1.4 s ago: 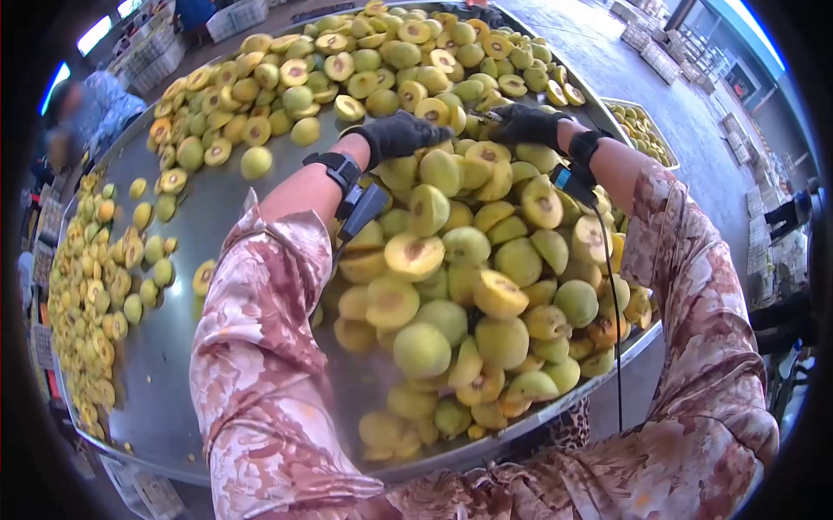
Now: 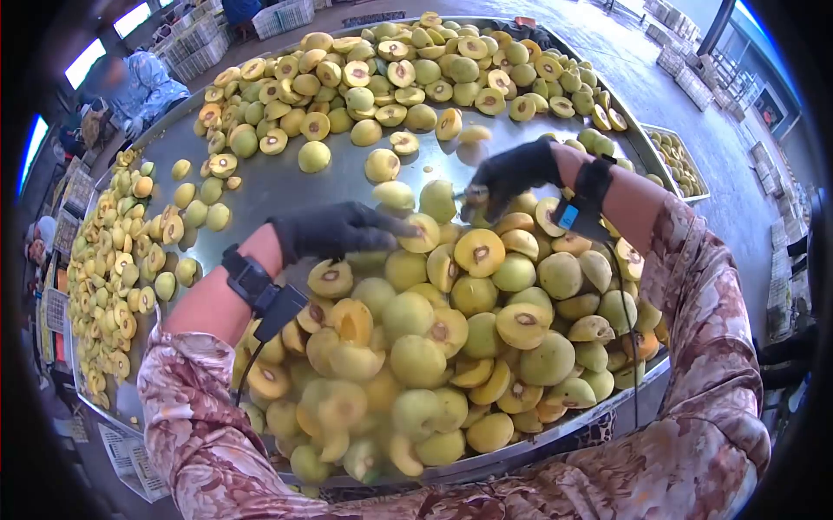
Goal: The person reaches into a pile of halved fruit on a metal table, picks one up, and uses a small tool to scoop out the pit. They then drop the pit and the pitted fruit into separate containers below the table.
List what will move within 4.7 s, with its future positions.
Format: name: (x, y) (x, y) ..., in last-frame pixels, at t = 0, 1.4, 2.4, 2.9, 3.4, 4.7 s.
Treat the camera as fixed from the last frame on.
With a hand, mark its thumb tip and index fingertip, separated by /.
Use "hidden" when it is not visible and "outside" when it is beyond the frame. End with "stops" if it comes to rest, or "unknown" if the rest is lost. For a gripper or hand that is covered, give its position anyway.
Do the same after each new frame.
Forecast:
small pitting tool: (471, 196) (451, 145) (536, 510) (508, 512) (486, 478) outside
pile of peach halves: (456, 331) (535, 404) stops
left hand: (385, 239)/(397, 221) (327, 274)/(344, 237) outside/(534, 517) outside/(511, 511) (267, 518)/(266, 499) outside
right hand: (483, 208)/(465, 200) (454, 168)/(450, 144) outside/(537, 513) outside/(501, 509) (478, 487)/(484, 478) outside

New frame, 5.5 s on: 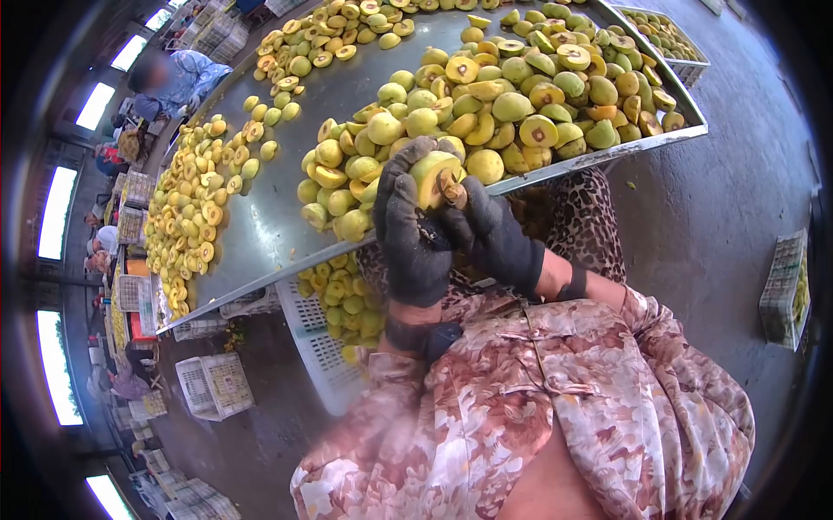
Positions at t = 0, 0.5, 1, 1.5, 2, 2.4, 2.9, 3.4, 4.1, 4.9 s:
small pitting tool: (453, 190) (467, 195) (460, 202) (444, 212) (448, 211) (452, 211) (449, 221) (446, 234) (477, 227) (502, 222)
large green-skinned peach half: (436, 179) (460, 185) (438, 188) (423, 211) (435, 214) (436, 190) (427, 198) (425, 220) (456, 226) (420, 226)
left hand: (400, 181)/(422, 149) (455, 178)/(452, 156) (385, 189)/(428, 158) (434, 208)/(408, 181) (416, 215)/(424, 199) (386, 176)/(424, 178) (365, 178)/(414, 178) (362, 188)/(408, 192) (427, 189)/(445, 202) (386, 217)/(423, 201)
right hand: (439, 219)/(451, 201) (461, 208)/(468, 194) (459, 225)/(471, 214) (443, 234)/(457, 218) (457, 255)/(449, 211) (447, 250)/(431, 235) (446, 255)/(425, 231) (434, 255)/(414, 247) (449, 251)/(426, 253) (497, 239)/(500, 232)

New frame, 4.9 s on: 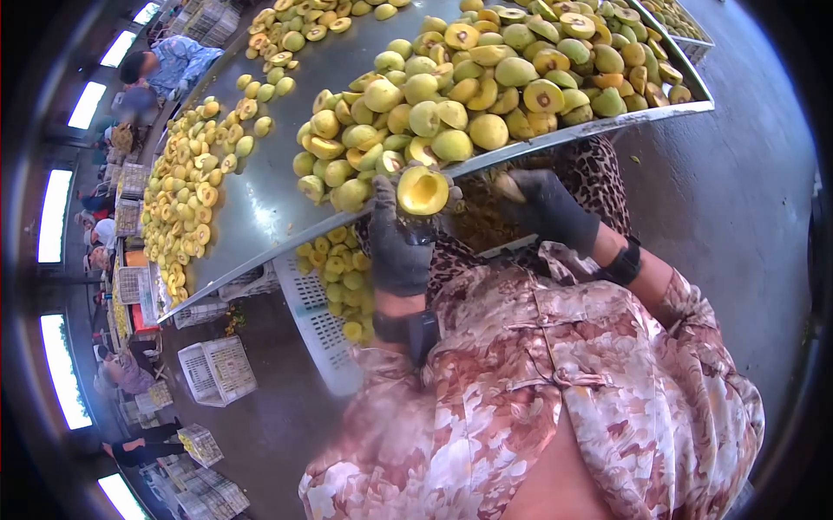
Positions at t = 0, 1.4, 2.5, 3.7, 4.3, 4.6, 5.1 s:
small pitting tool: (508, 187) (467, 206) (415, 180) (432, 193) (473, 200) (489, 203) (512, 208)
yellow-green peach half: hidden (349, 182) (388, 171) (410, 179) (433, 242) hidden hidden
left hand: (385, 180)/(424, 163) (341, 182)/(342, 174) (361, 172)/(378, 140) (369, 159)/(410, 161) (364, 220)/(408, 226) (304, 213)/(290, 210) (327, 181)/(311, 179)
right hand: (502, 204)/(505, 198) (470, 220)/(472, 205) (413, 197)/(404, 181) (418, 213)/(399, 201) (440, 261)/(400, 237) (494, 219)/(497, 212) (501, 217)/(514, 215)

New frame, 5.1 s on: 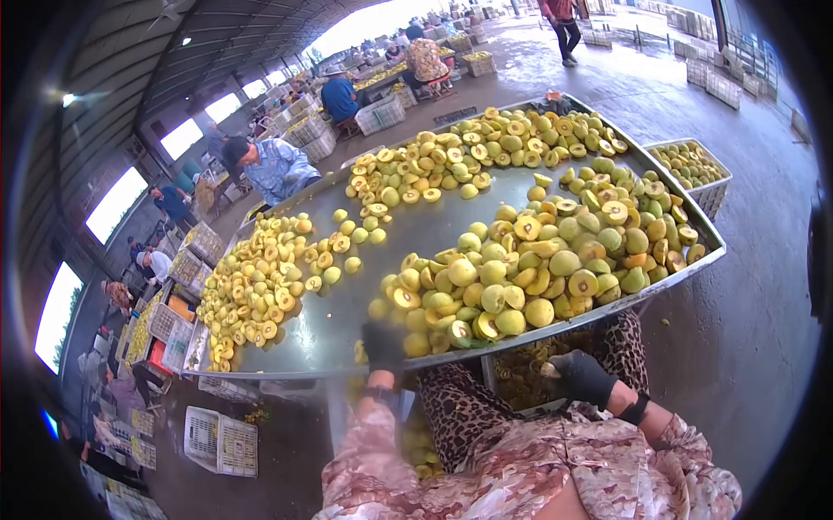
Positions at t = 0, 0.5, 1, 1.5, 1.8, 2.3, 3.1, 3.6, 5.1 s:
small pitting tool: (549, 370) (547, 379) (545, 324) (524, 343) (517, 357) (507, 344) (515, 341) (506, 339) (525, 362)
yellow-green peach half: hidden hidden (521, 334) (513, 342) (507, 341) (494, 336) (507, 325) (501, 323) (400, 373)
left hand: (402, 330)/(389, 325) (401, 325)/(388, 312) (518, 347)/(513, 317) (509, 341)/(512, 320) (497, 344)/(504, 326) (470, 330)/(490, 314) (491, 315)/(509, 312) (476, 307)/(500, 306) (374, 345)/(399, 349)
right hand: (540, 378)/(550, 377) (538, 377)/(542, 375) (533, 341)/(524, 327) (523, 347)/(522, 326) (515, 363)/(521, 352) (501, 357)/(498, 344) (500, 352)/(496, 346) (491, 347)/(487, 342) (512, 383)/(512, 378)

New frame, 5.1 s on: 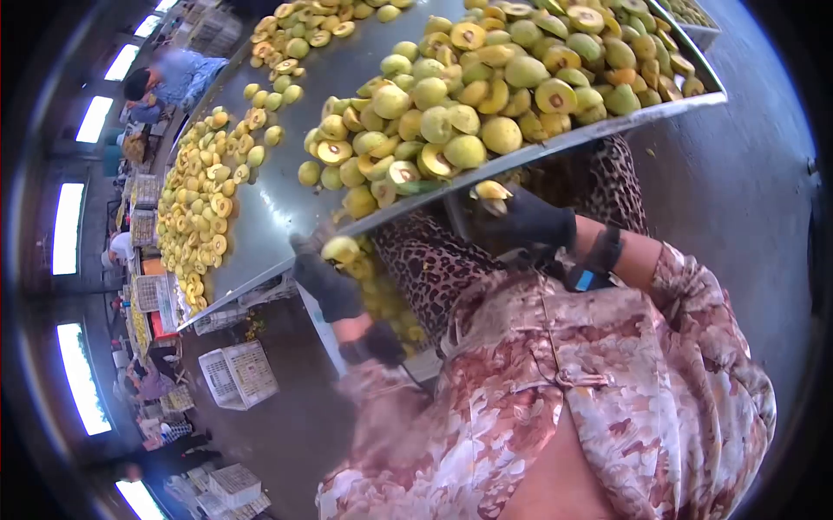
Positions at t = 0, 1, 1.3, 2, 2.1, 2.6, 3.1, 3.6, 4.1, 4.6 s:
small pitting tool: (493, 204) (441, 182) (450, 176) (462, 172) (467, 175) (481, 191) (492, 203) (461, 188) (452, 189) (459, 199)
yellow peach half: hidden (409, 172) (427, 173) (455, 152) (462, 144) (462, 177) hidden hidden hidden hidden
yellow peach half with red centre: hidden hidden hidden hidden hidden hidden hidden (376, 181) (425, 192) (439, 192)
left hand: (298, 229)/(330, 222) (385, 179)/(392, 152) (436, 181)/(412, 150) (411, 132)/(442, 127) (449, 142)/(446, 121) (396, 152)/(446, 159) (355, 181)/(346, 164) (330, 174)/(370, 155) (377, 174)/(426, 164) (399, 174)/(434, 167)
right hand: (480, 234)/(480, 226) (443, 198)/(448, 199) (452, 193)/(451, 194) (437, 189)/(426, 172) (442, 190)/(425, 171) (472, 244)/(454, 224) (492, 220)/(499, 218) (457, 209)/(461, 201) (449, 215)/(446, 206) (446, 227)/(437, 212)

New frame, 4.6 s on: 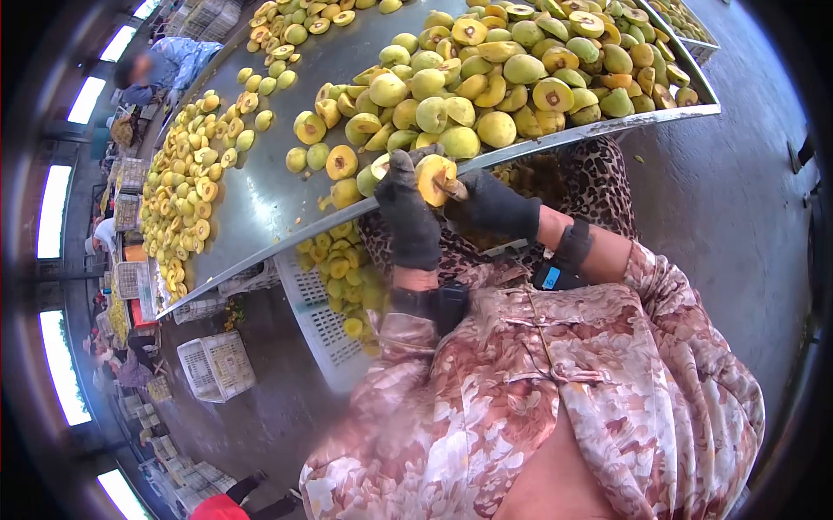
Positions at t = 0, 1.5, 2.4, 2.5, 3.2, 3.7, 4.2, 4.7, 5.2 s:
small pitting tool: (453, 188) (451, 177) (435, 166) (443, 174) hidden hidden (499, 188) (479, 180) (475, 171)
orange-yellow peach half: (341, 162) (322, 157) (418, 153) (424, 156) (447, 225) (372, 203) hidden hidden hidden
left hand: (396, 158)/(430, 154) (317, 155)/(321, 144) (370, 150)/(400, 128) (382, 146)/(416, 132) (344, 224)/(402, 204) (319, 197)/(356, 177) (451, 115)/(436, 85) (410, 156)/(428, 122) (456, 178)/(424, 142)
right hand: (439, 215)/(430, 200) (446, 190)/(450, 190) (417, 192)/(424, 185) (421, 199)/(425, 188) (439, 272)/(422, 255) (465, 226)/(460, 218) (510, 197)/(511, 199) (473, 201)/(471, 196) (467, 210)/(470, 192)

